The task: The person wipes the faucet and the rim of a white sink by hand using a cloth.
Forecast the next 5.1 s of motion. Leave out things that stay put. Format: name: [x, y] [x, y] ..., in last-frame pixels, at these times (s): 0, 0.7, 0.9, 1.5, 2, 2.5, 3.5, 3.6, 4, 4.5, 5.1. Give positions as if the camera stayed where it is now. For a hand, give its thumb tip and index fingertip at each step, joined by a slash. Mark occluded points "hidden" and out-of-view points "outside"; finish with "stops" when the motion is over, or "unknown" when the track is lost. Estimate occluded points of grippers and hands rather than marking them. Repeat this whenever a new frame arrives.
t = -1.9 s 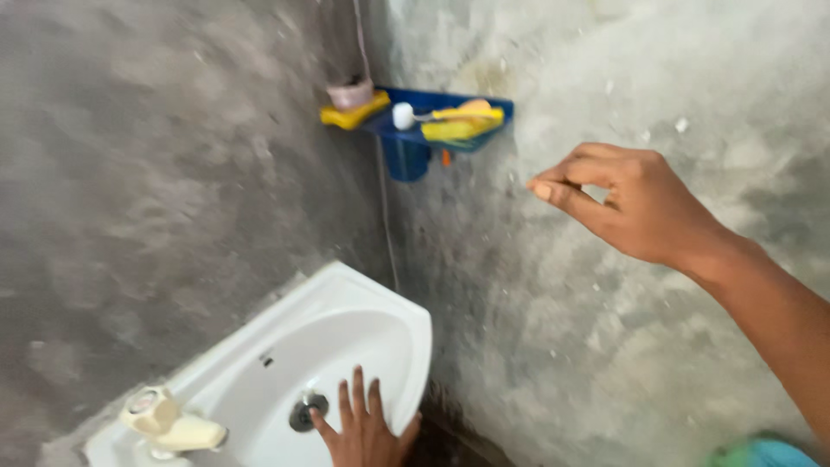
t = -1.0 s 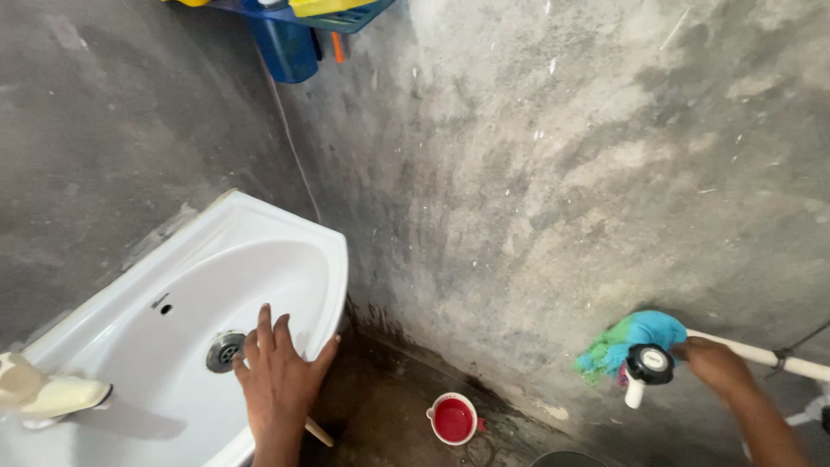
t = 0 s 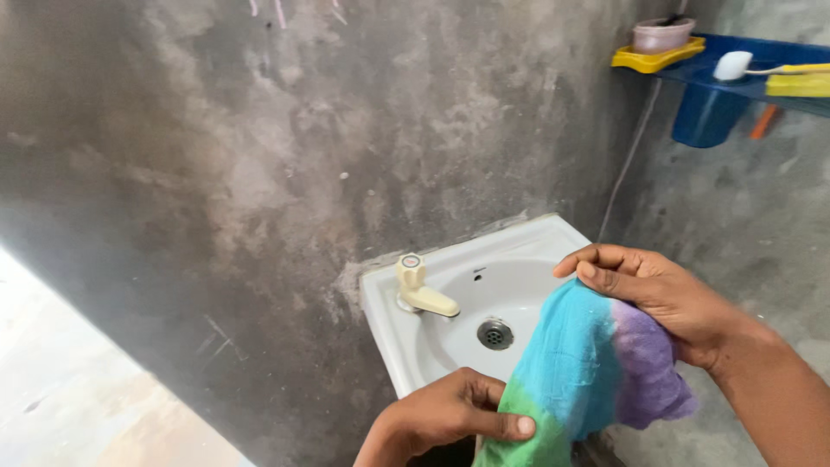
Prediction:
multicolored cloth: [586, 370] [567, 325] [527, 348] [508, 325] [499, 341] [492, 335] [512, 306] [520, 311] [546, 323] [503, 342] [466, 383]
left hand: [529, 425]/[534, 427] [509, 364]/[480, 343] [541, 343]/[515, 324] [551, 326]/[531, 307] [531, 334]/[515, 317] [518, 332]/[506, 314] [436, 283]/[449, 287] [449, 281]/[448, 289] [518, 299]/[525, 323] [417, 314]/[423, 320] [397, 331]/[381, 331]
right hand: [584, 271]/[563, 281] [540, 304]/[511, 316] [537, 328]/[537, 336] [540, 293]/[538, 282] [544, 277]/[532, 291] [502, 300]/[491, 326] [528, 254]/[516, 279] [524, 264]/[511, 289] [521, 266]/[518, 284] [489, 309]/[480, 311] [459, 384]/[454, 376]

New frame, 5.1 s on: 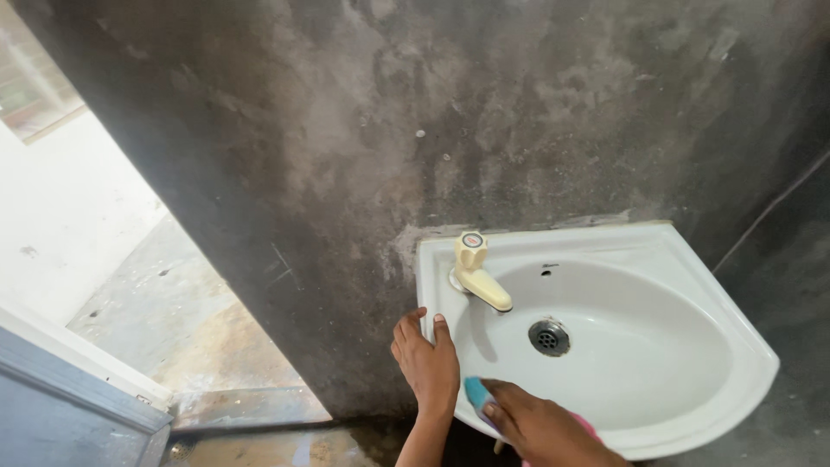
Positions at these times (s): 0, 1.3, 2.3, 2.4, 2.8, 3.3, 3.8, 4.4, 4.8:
multicolored cloth: [499, 405] [742, 411] [705, 430] [712, 422] [737, 331] [704, 325] [676, 281] [705, 315] [544, 287]
left hand: [439, 320]/[422, 312] [471, 330]/[448, 321] [470, 334]/[447, 322] [471, 334]/[447, 321] [523, 363]/[505, 328] [525, 364]/[508, 335] [504, 371]/[489, 349] [513, 367]/[504, 337] [509, 366]/[500, 336]
right hand: [491, 401]/[490, 385] [647, 400]/[646, 400] [590, 422]/[580, 412] [601, 424]/[590, 409] [764, 347]/[732, 315] [712, 338]/[718, 306] [641, 288]/[643, 260] [640, 285]/[635, 268] [510, 286]/[507, 261]

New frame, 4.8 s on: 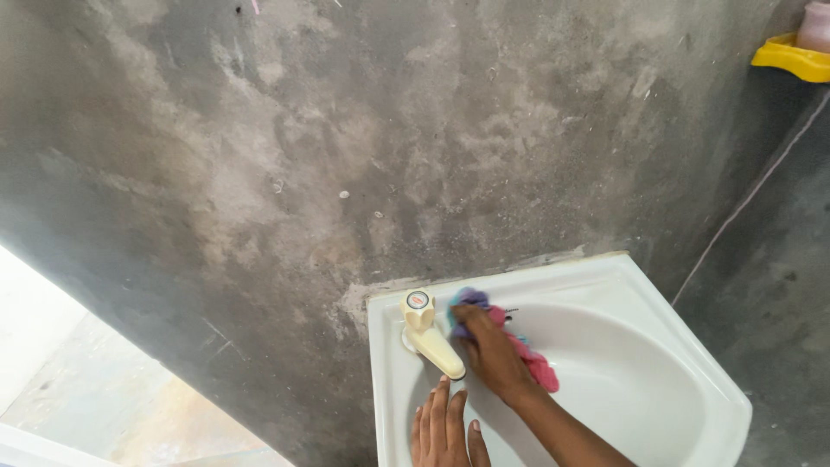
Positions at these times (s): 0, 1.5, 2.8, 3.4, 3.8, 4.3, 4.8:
multicolored cloth: [499, 335] [497, 342] [587, 333] [577, 317] [577, 333] [615, 336] [635, 358]
left hand: [471, 428]/[458, 394] [466, 421]/[457, 406] [464, 329]/[443, 304] [461, 326]/[446, 320] stops
right hand: [464, 337]/[459, 309] [496, 314]/[477, 302] [587, 320]/[584, 287] [563, 326]/[555, 295] [606, 297]/[609, 278] [615, 280]/[640, 265] [659, 323]/[678, 323]

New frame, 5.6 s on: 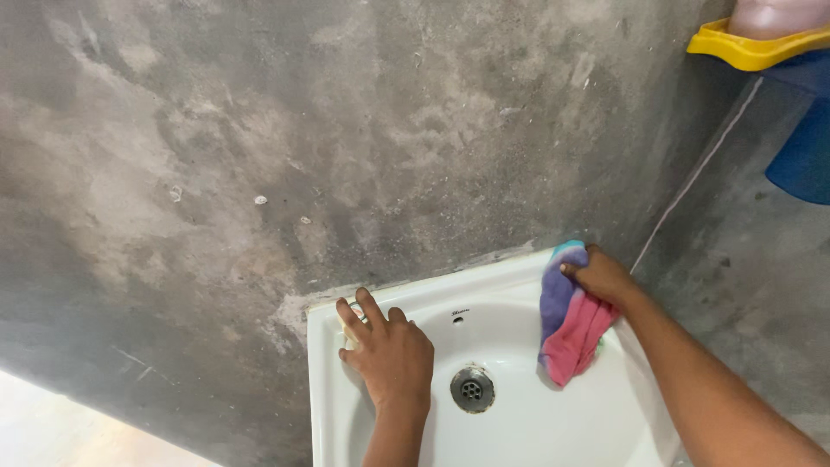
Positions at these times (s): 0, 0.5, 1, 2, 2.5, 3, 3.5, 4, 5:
multicolored cloth: [571, 318] [579, 328] [589, 339] [582, 338] [613, 372] [615, 375] [590, 341] [580, 325] [588, 334]
right hand: [566, 265]/[581, 255] [580, 292]/[580, 295] [593, 325]/[608, 324] [590, 285]/[611, 292] [637, 338]/[662, 351] [635, 339]/[663, 347] [574, 285]/[605, 285] [565, 275]/[591, 271] [584, 291]/[601, 287]

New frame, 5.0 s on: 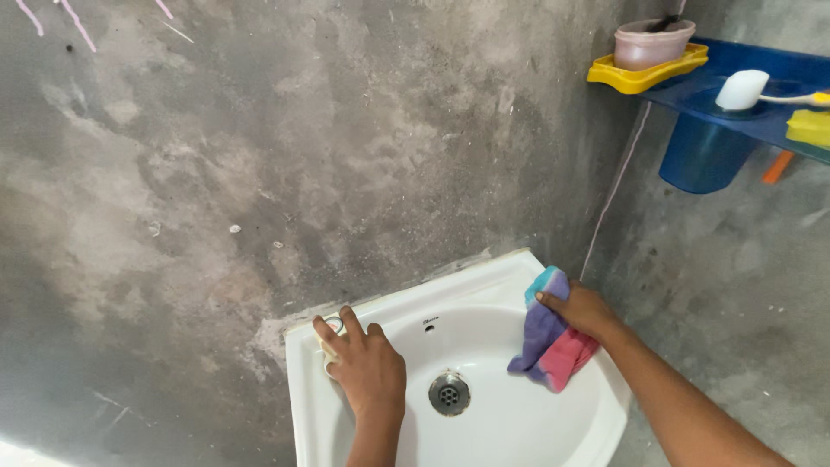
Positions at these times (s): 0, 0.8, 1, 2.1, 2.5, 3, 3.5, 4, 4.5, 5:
multicolored cloth: [550, 335] [536, 329] [535, 333] [660, 429] [582, 393] outside [576, 458] outside outside outside
left hand: [373, 353]/[372, 348] [370, 352]/[370, 345] [371, 348]/[371, 344] [370, 350]/[369, 349] [370, 350]/[367, 345] [390, 344]/[382, 343] [356, 388]/[330, 365] [303, 413]/[291, 402] outside outside
right hand: [541, 296]/[557, 291] [541, 291]/[534, 262] [539, 313]/[534, 282] [637, 375]/[632, 329] [566, 414]/[568, 382] outside outside/[544, 457] outside outside/[274, 457] [268, 412]/[288, 361]

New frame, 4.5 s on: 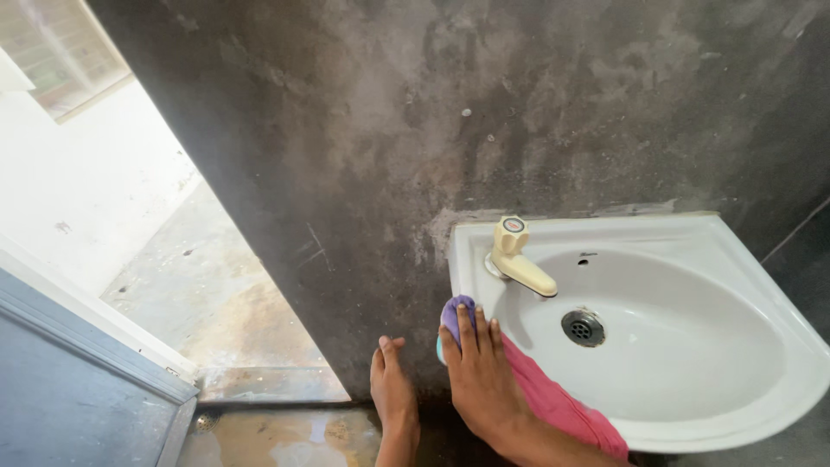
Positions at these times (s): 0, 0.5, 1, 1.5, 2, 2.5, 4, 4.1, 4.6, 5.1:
multicolored cloth: [519, 376] [479, 356] [473, 310] [484, 308] [489, 309] [490, 332] [491, 330] [491, 325] [488, 303] [490, 300]
left hand: [381, 341]/[402, 342] [404, 339]/[405, 344] [487, 305]/[463, 266] [480, 288]/[460, 251] [479, 249]/[445, 252] [489, 293]/[447, 283] [479, 268]/[453, 277] [480, 260]/[448, 267] [484, 248]/[444, 256] [478, 262]/[449, 265]
right hand: [456, 362]/[447, 323] [442, 288]/[461, 254] [493, 235]/[486, 224] [498, 239]/[488, 228] [500, 241]/[489, 230] [500, 240]/[493, 229] [505, 224]/[498, 215] stops

